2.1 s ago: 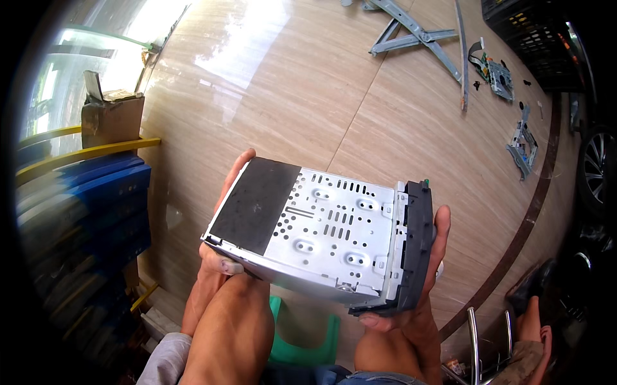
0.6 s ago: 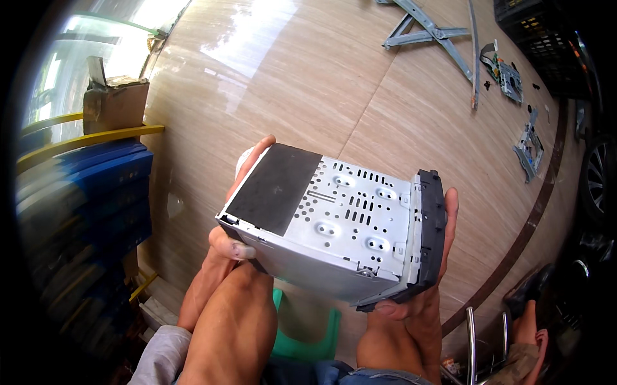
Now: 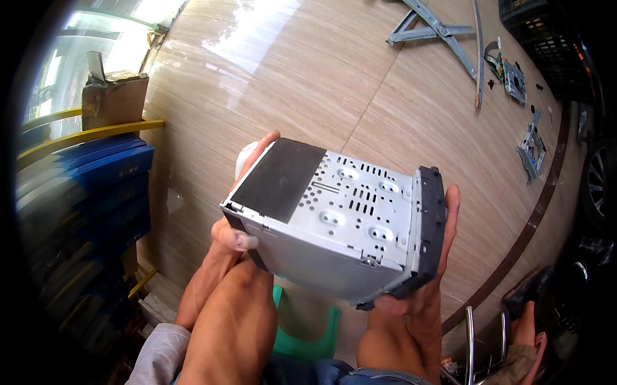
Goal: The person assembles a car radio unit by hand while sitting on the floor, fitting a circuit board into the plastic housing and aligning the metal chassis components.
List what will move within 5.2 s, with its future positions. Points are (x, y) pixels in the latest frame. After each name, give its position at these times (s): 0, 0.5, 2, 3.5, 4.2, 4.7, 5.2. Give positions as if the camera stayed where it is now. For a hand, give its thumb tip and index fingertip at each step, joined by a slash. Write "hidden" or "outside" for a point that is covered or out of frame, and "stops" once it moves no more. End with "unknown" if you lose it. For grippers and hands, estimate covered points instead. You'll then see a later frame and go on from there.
car radio with metal chassis and black faceplate: (335, 223) (331, 222) (352, 205) (345, 194) (340, 196) stops
left hand: (248, 239)/(275, 136) (249, 232)/(276, 136) (301, 153)/(330, 170) (274, 165)/(306, 184) (337, 218)/(372, 152) (338, 221)/(373, 154) (343, 223)/(372, 153)
right hand: (380, 308)/(446, 190) (376, 299)/(440, 187) (414, 134)/(387, 132) (403, 141)/(384, 145) (405, 138)/(390, 136) (403, 139)/(385, 135) (407, 146)/(390, 134)

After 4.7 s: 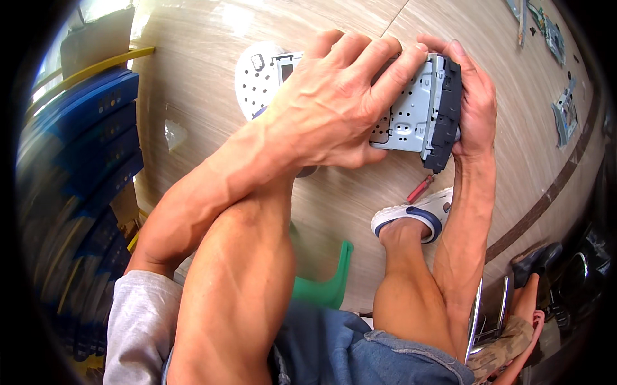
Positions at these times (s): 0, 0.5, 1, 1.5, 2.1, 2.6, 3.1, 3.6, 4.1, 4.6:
left hand: (367, 135)/(424, 48) (374, 138)/(423, 47) (385, 143)/(419, 41) (383, 137)/(421, 46) (373, 143)/(421, 53) (377, 149)/(426, 56) (375, 153)/(428, 60) (373, 153)/(428, 66) (380, 154)/(424, 69) (371, 153)/(427, 68)
right hand: (456, 44)/(430, 39) (462, 52)/(439, 37) (444, 101)/(451, 52) (416, 195)/(457, 47) (430, 160)/(456, 50) (431, 166)/(452, 55) (432, 167)/(453, 58) (421, 171)/(463, 69) (424, 172)/(466, 75) (421, 168)/(469, 69)

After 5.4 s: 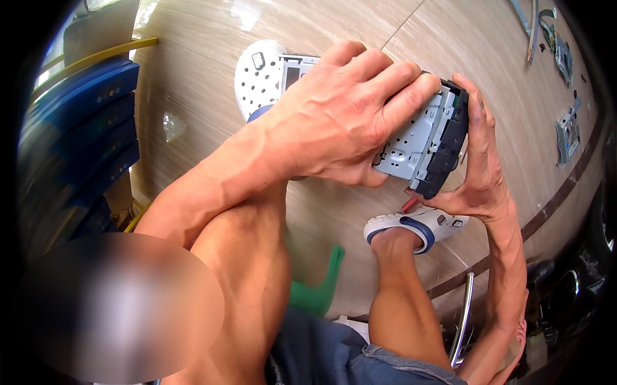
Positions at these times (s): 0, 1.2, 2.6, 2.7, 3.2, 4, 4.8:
car radio with metal chassis and black faceplate: (378, 123) (374, 123) (373, 121) (373, 120) (372, 118) (393, 117) (433, 132)
left hand: (373, 153)/(430, 81) (368, 154)/(442, 74) (363, 160)/(439, 77) (364, 159)/(437, 76) (364, 156)/(432, 79) (389, 172)/(460, 83) (396, 169)/(435, 70)
right hand: (417, 180)/(471, 86) (406, 193)/(470, 78) (476, 105)/(446, 75) (477, 106)/(442, 70) (479, 92)/(428, 67) (510, 124)/(485, 61) (495, 141)/(504, 119)

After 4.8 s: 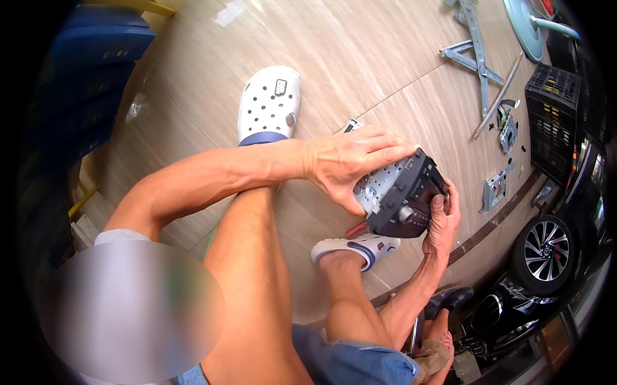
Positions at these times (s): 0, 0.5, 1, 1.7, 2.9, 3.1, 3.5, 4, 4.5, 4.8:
car radio with metal chassis and black faceplate: (393, 183) (386, 170) (381, 173) stops
left hand: (364, 206)/(415, 149) (335, 160)/(363, 125) (379, 105)/(363, 114) (378, 111)/(351, 121) (373, 107)/(347, 122) (376, 109)/(349, 124) (377, 109)/(348, 122) (388, 128)/(362, 130) (385, 136)/(361, 126) (383, 135)/(359, 128)
right hand: (436, 195)/(442, 178) (429, 180)/(440, 176) (439, 179)/(420, 180) (447, 176)/(423, 184) (397, 220)/(428, 165) (401, 220)/(429, 165) (395, 221)/(441, 169) (444, 179)/(423, 179) (446, 176)/(425, 185) (446, 177)/(424, 187)

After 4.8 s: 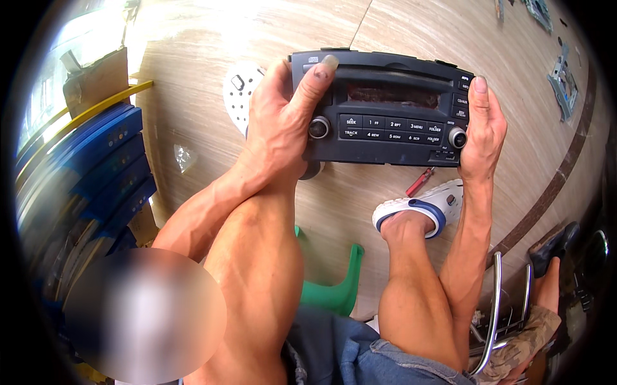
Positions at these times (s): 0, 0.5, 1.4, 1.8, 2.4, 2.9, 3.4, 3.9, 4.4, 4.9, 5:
car radio with metal chassis and black faceplate: (386, 109) (385, 109) (377, 98) (382, 95) (376, 92) (382, 88) (380, 84) (382, 92) (390, 64) stops
left hand: (331, 63)/(324, 72) (329, 63)/(320, 74) (284, 49)/(325, 60) (295, 59)/(339, 70) (300, 58)/(339, 68) (304, 60)/(338, 68) (303, 60)/(341, 68) (300, 59)/(330, 69) (303, 49)/(343, 53) (310, 51)/(349, 56) (311, 52)/(352, 58)
right hand: (481, 78)/(463, 105) (478, 79)/(457, 94) (384, 118)/(431, 91) (345, 139)/(373, 85) (336, 150)/(363, 103) (345, 137)/(371, 100) (346, 137)/(370, 97) (367, 166)/(414, 121) (384, 138)/(415, 106) (368, 135)/(385, 107) (365, 137)/(386, 108)

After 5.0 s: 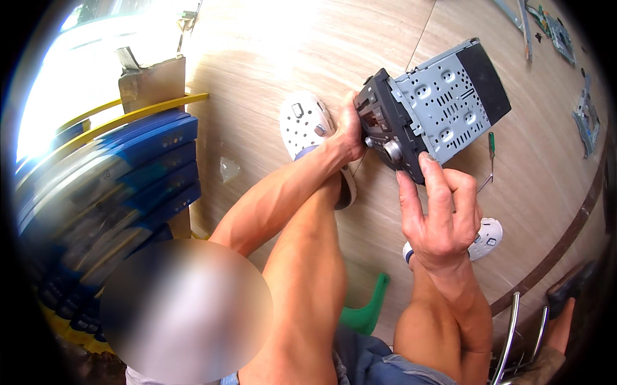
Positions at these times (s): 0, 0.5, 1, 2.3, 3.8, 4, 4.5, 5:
left hand: (362, 90)/(397, 99) (360, 92)/(394, 100) (361, 92)/(393, 101) (368, 94)/(387, 106) (369, 93)/(391, 106) stops
right hand: (407, 175)/(426, 153) (404, 175)/(426, 162) (407, 179)/(422, 167) (418, 184)/(435, 178) (425, 179)/(439, 176) (426, 178)/(440, 175) (429, 177)/(463, 155) (421, 178)/(455, 150)

